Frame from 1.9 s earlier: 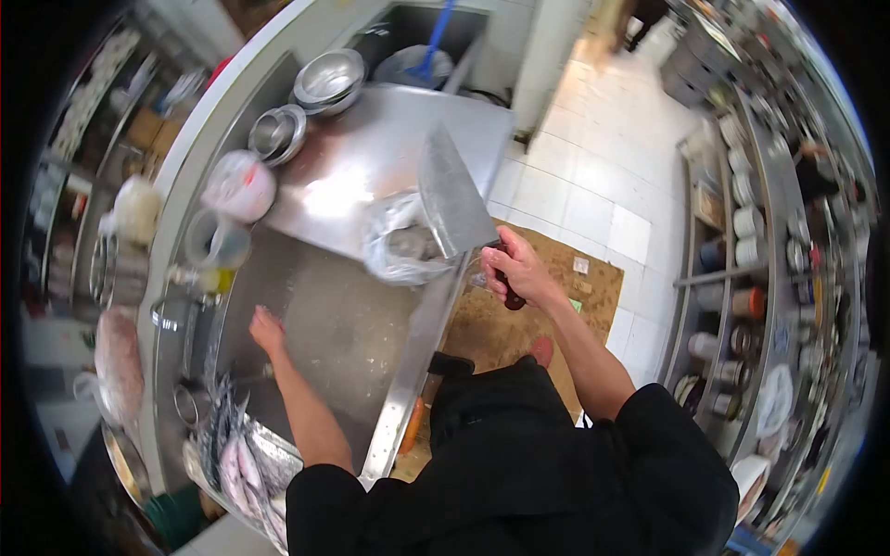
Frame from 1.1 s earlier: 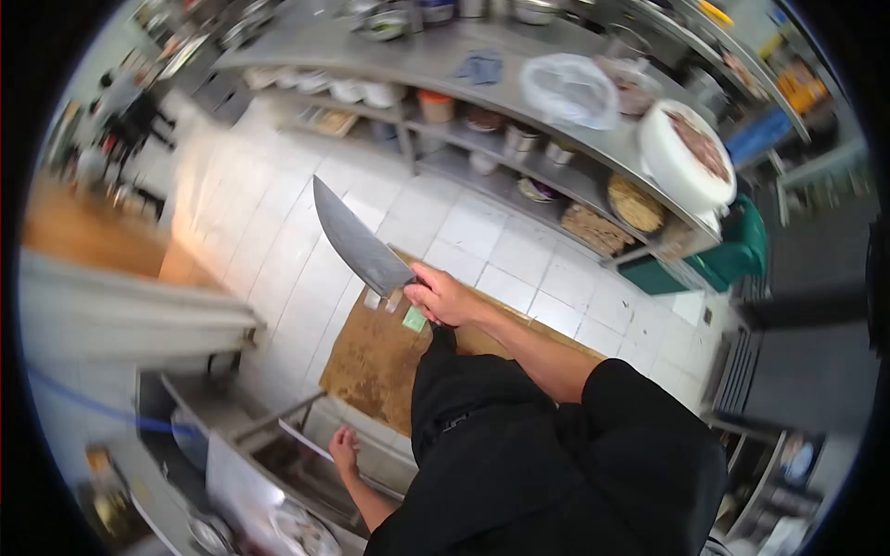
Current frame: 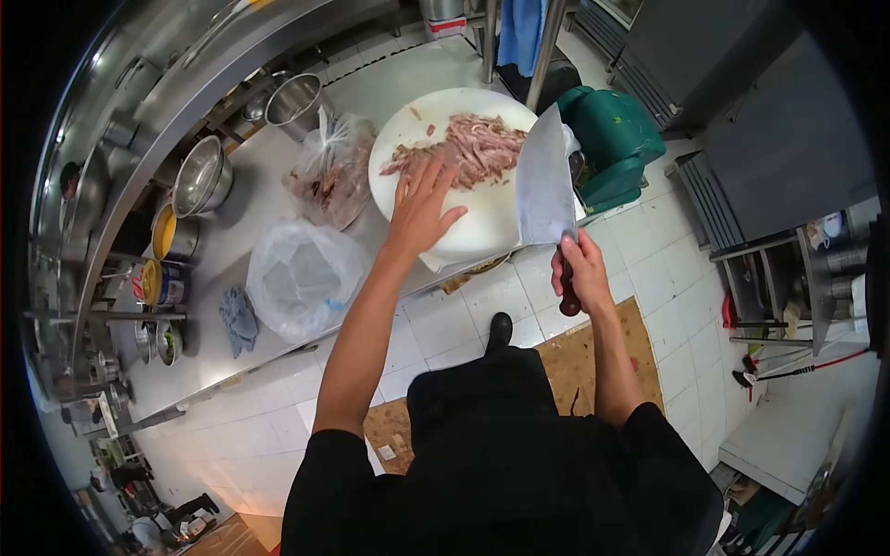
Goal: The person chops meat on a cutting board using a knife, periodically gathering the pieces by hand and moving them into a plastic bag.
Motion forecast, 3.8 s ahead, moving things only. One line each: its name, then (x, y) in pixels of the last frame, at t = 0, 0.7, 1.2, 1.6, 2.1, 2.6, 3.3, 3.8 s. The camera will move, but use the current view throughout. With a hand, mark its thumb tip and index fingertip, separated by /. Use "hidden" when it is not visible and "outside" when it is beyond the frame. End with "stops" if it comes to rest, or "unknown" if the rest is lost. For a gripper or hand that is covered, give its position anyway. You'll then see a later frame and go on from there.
large steel cleaver: (548, 195) (493, 132) (449, 128) (456, 84) (450, 86) (440, 102) (445, 95) (447, 88)
left hand: (459, 207)/(452, 170) (411, 173)/(414, 155) (423, 184)/(427, 165) stops
right hand: (561, 239)/(558, 246) (511, 183)/(517, 173) (480, 166)/(485, 164) (478, 117)/(493, 115) (472, 128)/(482, 124) (469, 143)/(480, 138) (467, 130)/(479, 125) (463, 123)/(472, 119)

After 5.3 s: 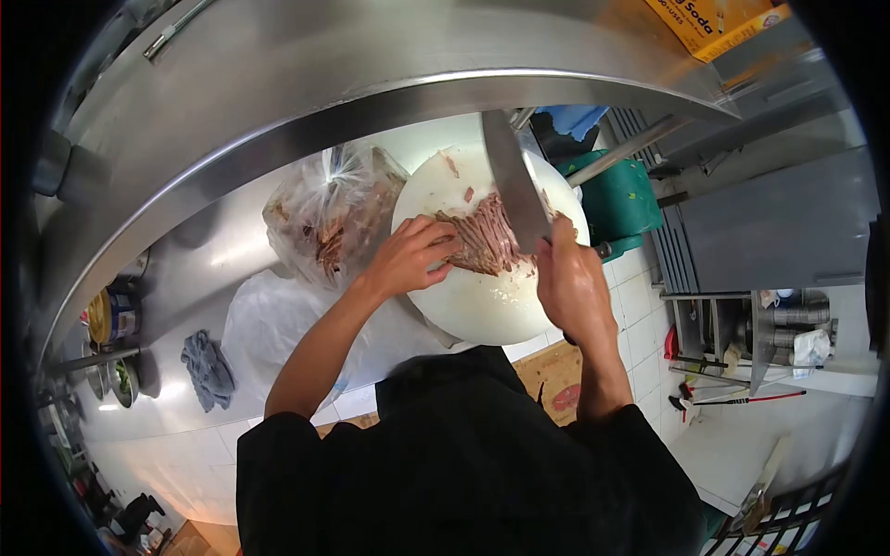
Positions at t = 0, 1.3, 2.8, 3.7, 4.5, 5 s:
large steel cleaver: (517, 192) (507, 195) (505, 201) (481, 190) (481, 194) (496, 199)
left hand: (444, 267)/(455, 248) (443, 258)/(448, 244) (433, 262)/(441, 252) (437, 258)/(435, 251) (428, 276)/(434, 264) (432, 279)/(435, 267)
right hand: (546, 251)/(549, 241) (531, 248)/(544, 246) (531, 269)/(537, 262) (502, 240)/(514, 237) (510, 246)/(524, 241) (520, 237)/(527, 232)

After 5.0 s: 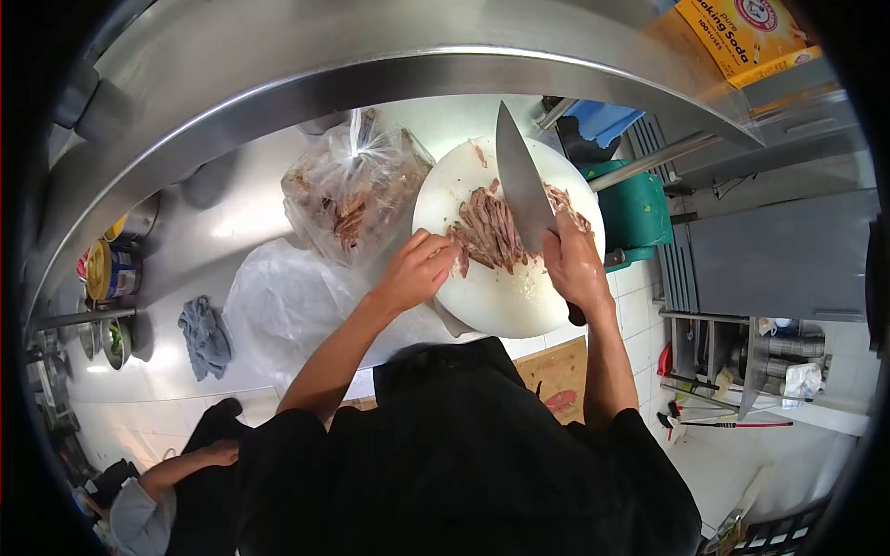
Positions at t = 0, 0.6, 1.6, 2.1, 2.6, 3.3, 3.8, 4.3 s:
large steel cleaver: (526, 192) (488, 204) (495, 198) (552, 204) (491, 198) (483, 202) (471, 205) (477, 200)
left hand: (451, 265)/(456, 253) (457, 264)/(459, 253) (457, 256)/(460, 245) (472, 265)/(484, 235) (455, 259)/(460, 248) (460, 260)/(463, 249) (420, 267)/(431, 258) (398, 271)/(404, 266)
right hand: (545, 232)/(553, 227) (515, 247)/(523, 241) (522, 241)/(524, 223) (568, 258)/(572, 248) (513, 242)/(521, 238) (510, 256)/(519, 252) (498, 255)/(504, 247) (498, 242)/(508, 234)

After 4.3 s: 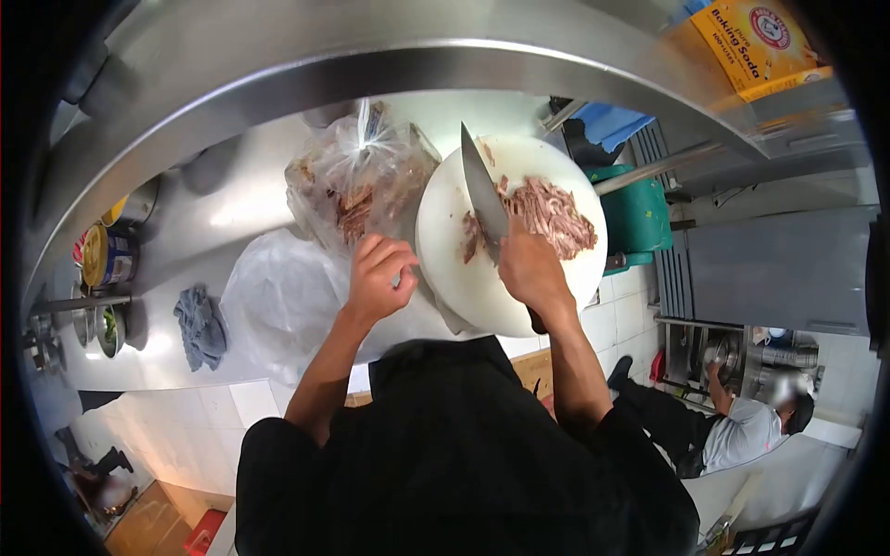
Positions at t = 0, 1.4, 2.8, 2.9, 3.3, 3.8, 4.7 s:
large steel cleaver: (485, 197) (501, 186) (623, 264) (624, 274) (623, 297) (614, 273) (617, 275)
pile of sliced meat: (538, 218) (538, 218) (538, 218) (538, 218) (552, 243) (537, 238) (523, 245)
left hand: (403, 265)/(409, 260) (400, 257)/(414, 244) (466, 283)/(510, 223) (468, 271)/(524, 215) (515, 252)/(582, 248) (522, 268)/(552, 214) (544, 226)/(546, 211)
right hand: (505, 240)/(515, 233) (511, 245)/(520, 237) (625, 306)/(626, 311) (625, 315)/(623, 322) (617, 336)/(617, 343) (616, 314)/(617, 311) (618, 317)/(620, 317)

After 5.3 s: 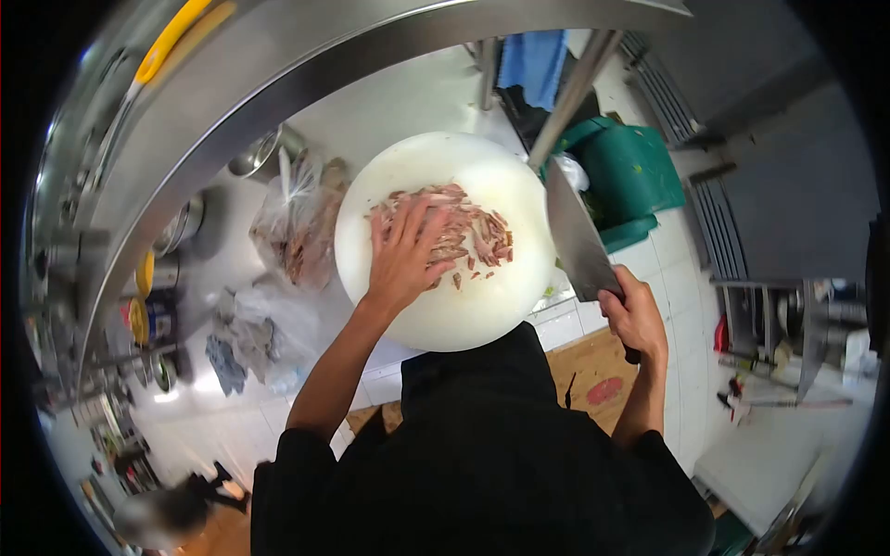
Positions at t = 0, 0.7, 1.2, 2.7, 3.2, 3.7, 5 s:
large steel cleaver: (583, 243) (599, 249) (601, 264) (590, 241) (565, 241) (549, 213) (491, 161)
pile of sliced meat: (442, 234) (418, 232) (420, 238) (424, 210) (430, 231) (424, 246) (417, 246)
left hand: (451, 269)/(445, 208) (467, 306)/(468, 296) (473, 297)/(442, 245) (459, 250)/(425, 178) (459, 278)/(425, 203) (453, 247)/(431, 206) (451, 236)/(413, 185)
right hand: (605, 293)/(605, 282) (618, 298)/(615, 290) (616, 317)/(616, 316) (606, 295)/(606, 293) (588, 293)/(587, 287) (572, 262)/(574, 254) (522, 197)/(531, 197)

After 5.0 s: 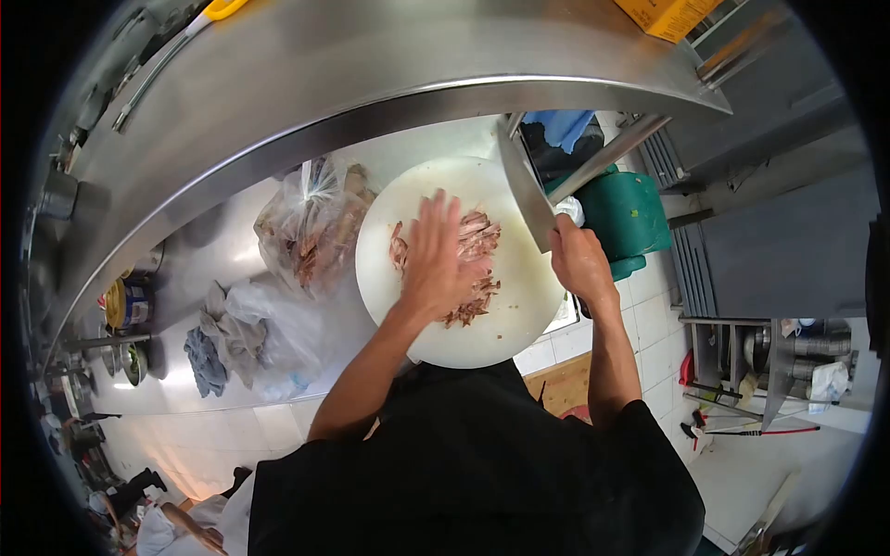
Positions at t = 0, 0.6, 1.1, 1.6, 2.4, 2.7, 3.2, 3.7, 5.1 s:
large steel cleaver: (528, 195) (470, 180) (479, 167) (550, 192) (490, 201) (490, 191) (497, 194) (474, 191) (465, 175)
left hand: (487, 258)/(457, 206) (449, 265)/(446, 243) (450, 265)/(448, 244) (484, 214)/(489, 205) (456, 252)/(455, 243) (455, 251)/(455, 242) (452, 257)/(453, 249) stops
right hand: (553, 231)/(559, 232) (503, 213)/(512, 210) (509, 190)/(520, 186) (566, 225)/(572, 225) (516, 255)/(523, 245) (509, 249)/(518, 235) (517, 230)/(528, 228) (505, 218)/(513, 212) (493, 206)/(505, 202)

